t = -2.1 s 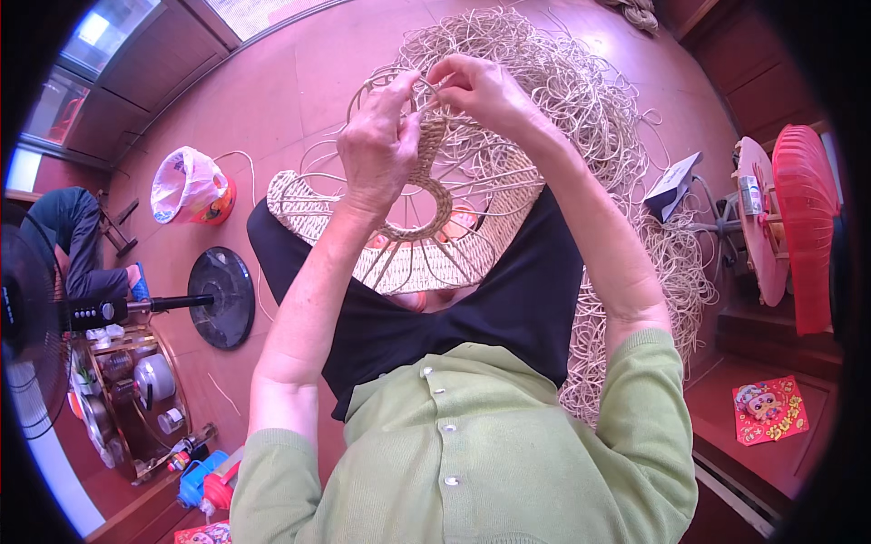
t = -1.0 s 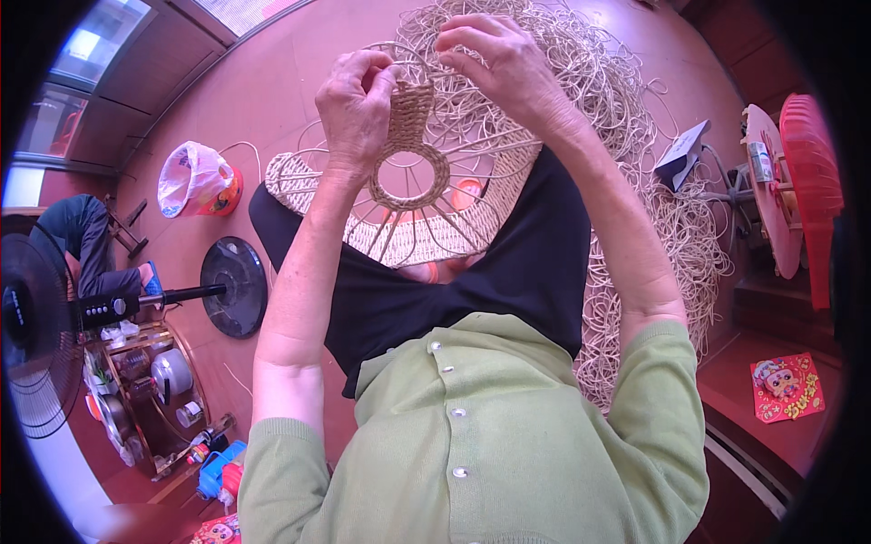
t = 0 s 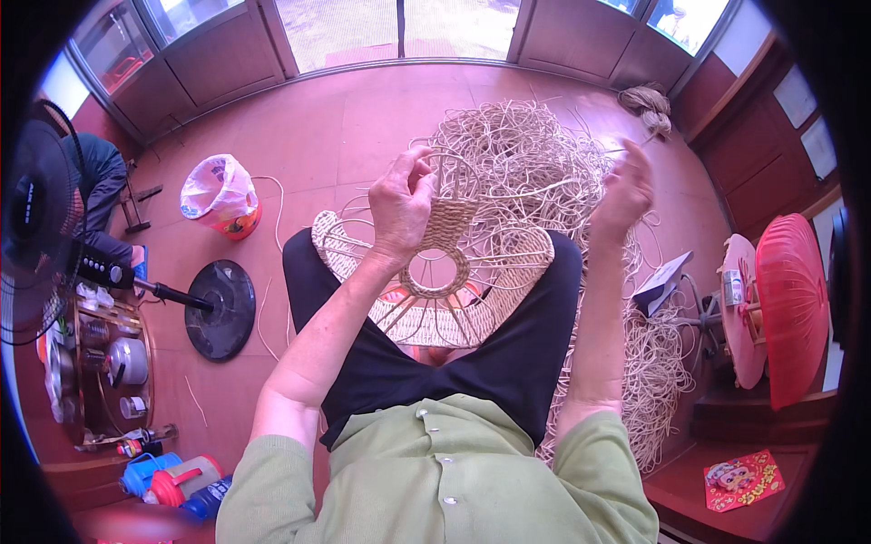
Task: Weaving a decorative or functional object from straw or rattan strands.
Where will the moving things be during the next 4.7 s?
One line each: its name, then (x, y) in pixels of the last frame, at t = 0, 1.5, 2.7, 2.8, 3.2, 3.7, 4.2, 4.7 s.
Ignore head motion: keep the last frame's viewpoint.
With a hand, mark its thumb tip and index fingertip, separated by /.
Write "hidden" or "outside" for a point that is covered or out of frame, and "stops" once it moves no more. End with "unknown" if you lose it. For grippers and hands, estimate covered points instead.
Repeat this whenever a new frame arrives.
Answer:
long straw weaving strand: (538, 184) (414, 170) (395, 200) (392, 202) (387, 213) (428, 235) (398, 181) (229, 280)
left hand: (431, 175)/(430, 149) (407, 184)/(418, 157) (372, 204)/(374, 203) (370, 206)/(370, 205) (381, 220)/(382, 228) (399, 200)/(400, 177) (383, 169)/(378, 156) (93, 320)/(97, 320)
right hand: (612, 145)/(612, 139) (424, 183)/(423, 179) (463, 211)/(457, 192) (458, 212)/(451, 191) (400, 217)/(397, 201) (429, 192)/(432, 165) (413, 219)/(411, 173) (345, 234)/(336, 224)

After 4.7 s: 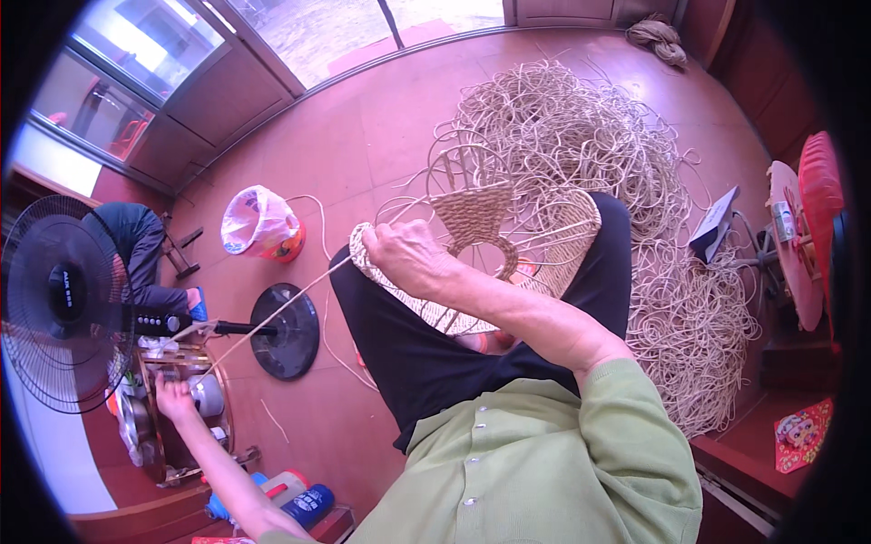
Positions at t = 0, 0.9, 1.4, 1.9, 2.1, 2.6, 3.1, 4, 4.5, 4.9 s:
partly woven wire basket frame: (482, 260) (476, 257) (476, 262) (475, 261) (473, 263) (478, 264) (480, 252) (465, 263) (460, 255) (470, 280)
long straw weaving strand: (283, 307) (427, 149) (422, 174) (421, 180) (425, 186) (479, 187) (469, 151) (562, 157) (516, 160) (457, 166)
left hand: (159, 370)/(163, 369) (439, 181)/(445, 185) (458, 214)/(459, 201) (454, 221)/(462, 199) (455, 228)/(458, 199) (462, 199)/(460, 188) (469, 169)/(467, 169) (487, 192)/(472, 170) (484, 163)/(475, 167) (508, 193)/(488, 190)
right hand: (383, 242)/(373, 235) (457, 167)/(457, 165) (451, 195)/(459, 198) (451, 200)/(454, 188) (445, 195)/(456, 197) (499, 180)/(491, 178) (471, 150)/(468, 153) (609, 139)/(609, 132) unknown

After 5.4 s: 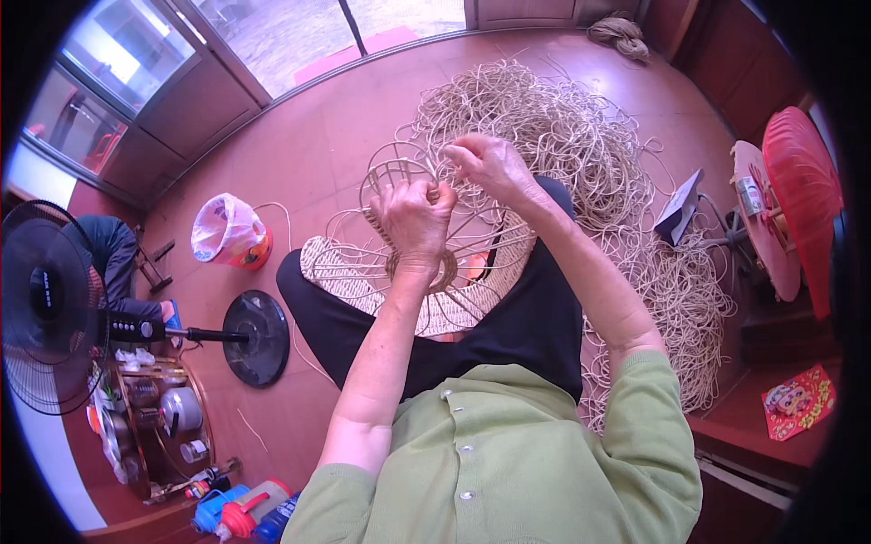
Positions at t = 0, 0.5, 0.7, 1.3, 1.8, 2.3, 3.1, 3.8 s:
long straw weaving strand: (438, 158) (418, 166) (424, 162) (584, 179) (417, 168) (539, 220) (544, 280) (555, 269)
left hand: (448, 185)/(435, 198) (444, 187)/(429, 193) (443, 185)/(428, 185) (449, 185)/(439, 193) (450, 178)/(418, 174) (447, 188)/(428, 176) (388, 174)/(385, 157) (385, 198)/(361, 182)
right hand: (443, 152)/(449, 158) (421, 178)/(422, 179) (446, 161)/(449, 170) (689, 104)/(680, 112) (419, 177)/(421, 187) (699, 221)/(700, 247) (413, 192)/(409, 180) (415, 202)/(411, 194)

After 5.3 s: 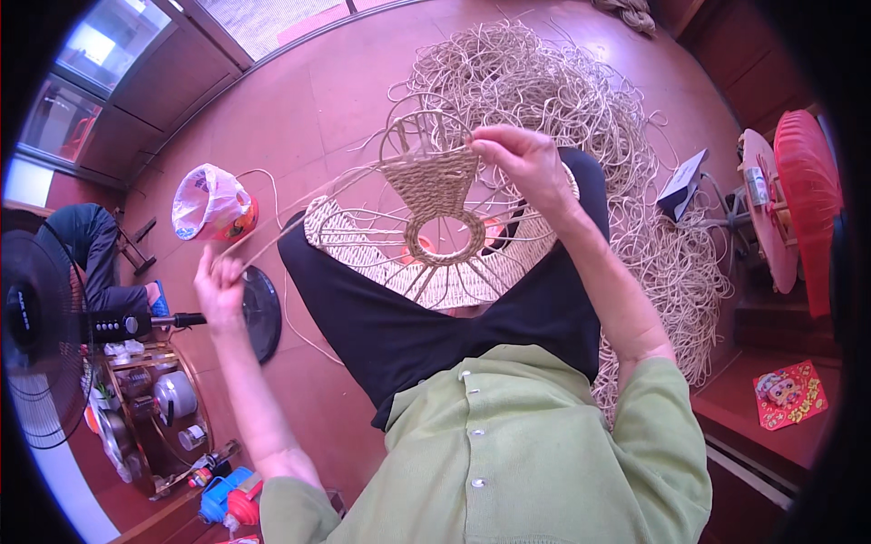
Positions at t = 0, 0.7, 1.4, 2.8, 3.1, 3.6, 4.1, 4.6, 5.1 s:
long straw weaving strand: (302, 201) (359, 181) (403, 187) (383, 169) (422, 92) (399, 125) (398, 119) (392, 117) (400, 138)
left hand: (205, 244)/(207, 267) (341, 199)/(343, 206) (385, 176)/(381, 152) (337, 211)/(331, 184) (405, 141)/(403, 147) (395, 143)/(401, 137) (395, 155)/(415, 147) (396, 160)/(414, 152) (390, 164)/(421, 168)
right hand: (477, 147)/(475, 139) (427, 175)/(415, 149) (433, 146)/(417, 148) (480, 117)/(473, 147) (445, 66)/(439, 83) (421, 155)/(421, 146) (420, 158)/(419, 143) (415, 164)/(421, 154) (421, 199)/(424, 192)

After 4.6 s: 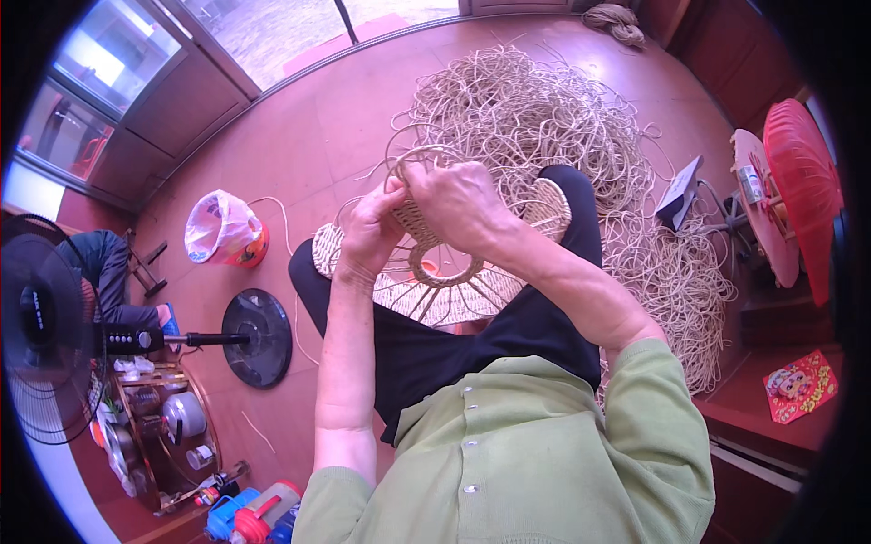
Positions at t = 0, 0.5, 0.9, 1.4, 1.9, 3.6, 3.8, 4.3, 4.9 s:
partly woven wire basket frame: (445, 258) (440, 259) (433, 253) (438, 254) (433, 254) stops
long straw weaving strand: (392, 147) (400, 166) (461, 164) (481, 102) (380, 134) (440, 156) (406, 139) (456, 153) (475, 130)
left hand: (397, 187)/(413, 178) (391, 190)/(420, 193) (374, 165)/(392, 173) (414, 173)/(408, 173) (413, 188)/(410, 178) (440, 161)/(431, 164) (444, 156)/(410, 155) (442, 173)/(412, 163) (442, 161)/(424, 164)
right hand: (414, 189)/(420, 180) (421, 221)/(423, 214) (516, 158)/(521, 189) (603, 35)/(578, 46) (414, 178)/(411, 175) (459, 143)/(470, 152) (407, 147)/(417, 159) (490, 100)/(481, 136) (513, 99)/(513, 102)

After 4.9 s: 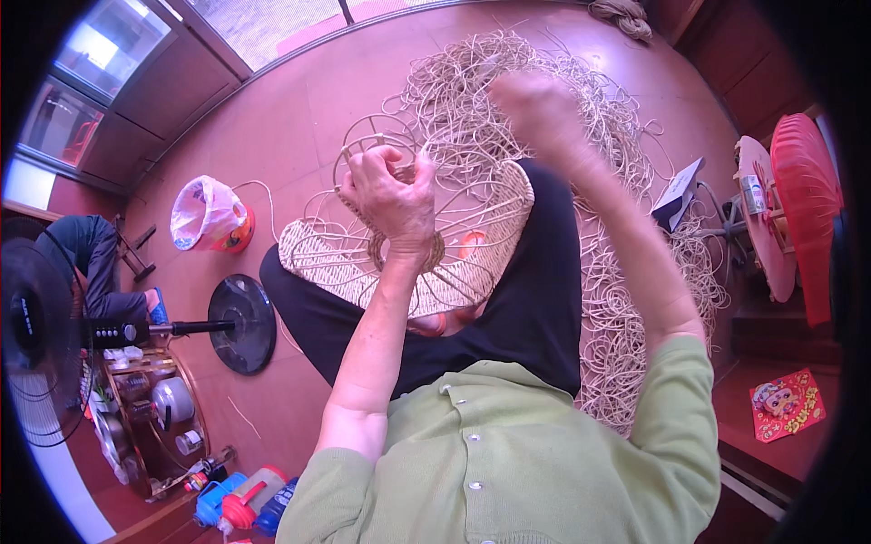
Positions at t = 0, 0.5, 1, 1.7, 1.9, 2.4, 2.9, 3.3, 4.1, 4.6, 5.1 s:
partly woven wire basket frame: (407, 249) (405, 252) (413, 237) (412, 226) (413, 230) (418, 247) (418, 240) stops
long straw weaving strand: (460, 122) (396, 146) (421, 137) (413, 108) (415, 114) (403, 109) (423, 62) (470, 184) (376, 121) (343, 134) (307, 188)
left hand: (421, 156)/(401, 159) (417, 164)/(385, 162) (427, 149)/(412, 131) (348, 127)/(336, 114) (364, 132)/(373, 152) (365, 135)/(381, 175) (359, 135)/(378, 153) (351, 139)/(372, 152) (365, 138)/(376, 127) (352, 150)/(359, 132) (245, 184)/(237, 182)
right hand: (503, 90)/(503, 93) (398, 158)/(398, 136) (410, 137)/(427, 145) (427, 111)/(430, 97) (424, 140)/(423, 110) (420, 143)/(409, 112) (492, 96)/(483, 122) (533, 153)/(524, 176) (401, 147)/(402, 138) (351, 174)/(341, 155) (431, 130)/(430, 131)

